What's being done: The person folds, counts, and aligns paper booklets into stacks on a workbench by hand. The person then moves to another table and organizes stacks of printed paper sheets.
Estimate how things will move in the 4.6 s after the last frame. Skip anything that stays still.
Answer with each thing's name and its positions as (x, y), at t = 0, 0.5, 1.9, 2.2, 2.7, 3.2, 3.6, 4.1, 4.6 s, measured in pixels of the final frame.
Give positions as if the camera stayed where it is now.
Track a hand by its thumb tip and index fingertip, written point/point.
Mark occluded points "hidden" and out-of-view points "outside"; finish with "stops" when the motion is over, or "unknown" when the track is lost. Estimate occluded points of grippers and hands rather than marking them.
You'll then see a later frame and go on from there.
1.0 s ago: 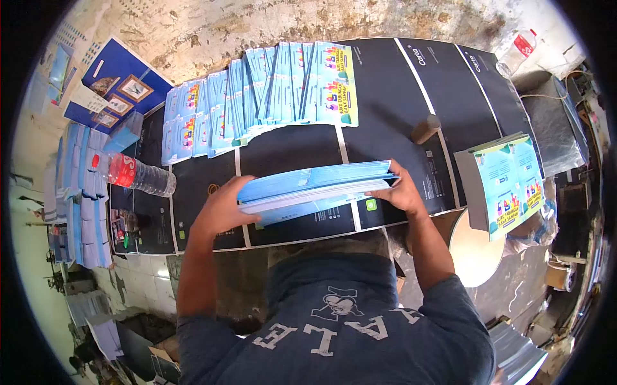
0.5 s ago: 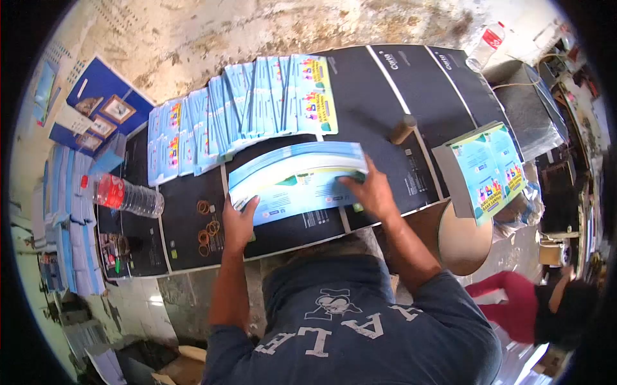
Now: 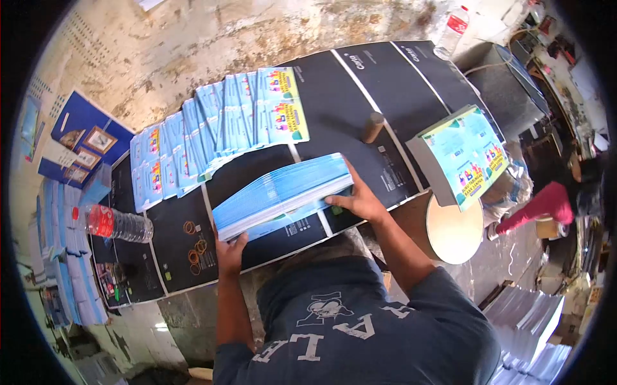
stack of light blue folded booklets: (282, 197) (281, 196) (279, 197) (251, 267) (201, 317) (199, 343) (156, 363) (76, 327) (68, 297)
left hand: (247, 235)/(226, 213) (219, 226)/(226, 214) (253, 227)/(227, 211) (235, 300)/(218, 282) (196, 350)/(199, 343) (212, 369)/(217, 366) (177, 384)/(180, 383) (86, 354)/(92, 350) (70, 320)/(80, 320)
right hand: (326, 199)/(338, 157) (332, 177)/(337, 156) (330, 192)/(329, 177) (298, 262)/(293, 229) (203, 285)/(205, 270) (182, 319)/(183, 305) (134, 342)/(137, 328) (57, 301)/(61, 295) (56, 275)/(61, 262)

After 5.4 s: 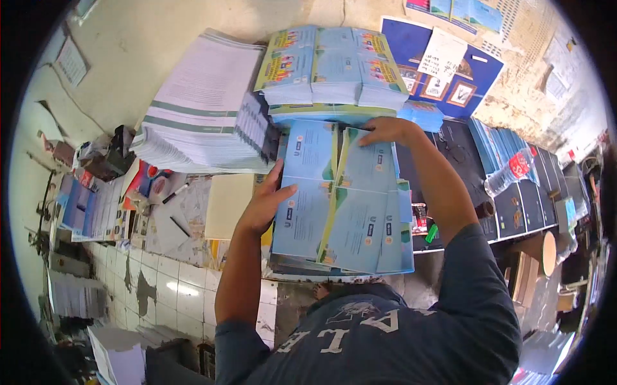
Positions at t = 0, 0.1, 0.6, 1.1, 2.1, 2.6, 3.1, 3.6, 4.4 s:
left hand: (295, 187)/(285, 161) (299, 194)/(287, 162) (297, 196)/(290, 166) (290, 198)/(284, 171) (299, 198)/(286, 168) (272, 188)/(276, 177) (262, 213)/(270, 211) (278, 199)/(287, 202) (278, 198)/(282, 200)
right hand: (358, 145)/(363, 138) (357, 134)/(365, 129) (375, 192)/(396, 179) (378, 173)/(380, 175) (375, 276)/(392, 220) (368, 275)/(405, 221) (413, 231)/(406, 220) (410, 203)/(398, 202) (399, 186)/(382, 197)

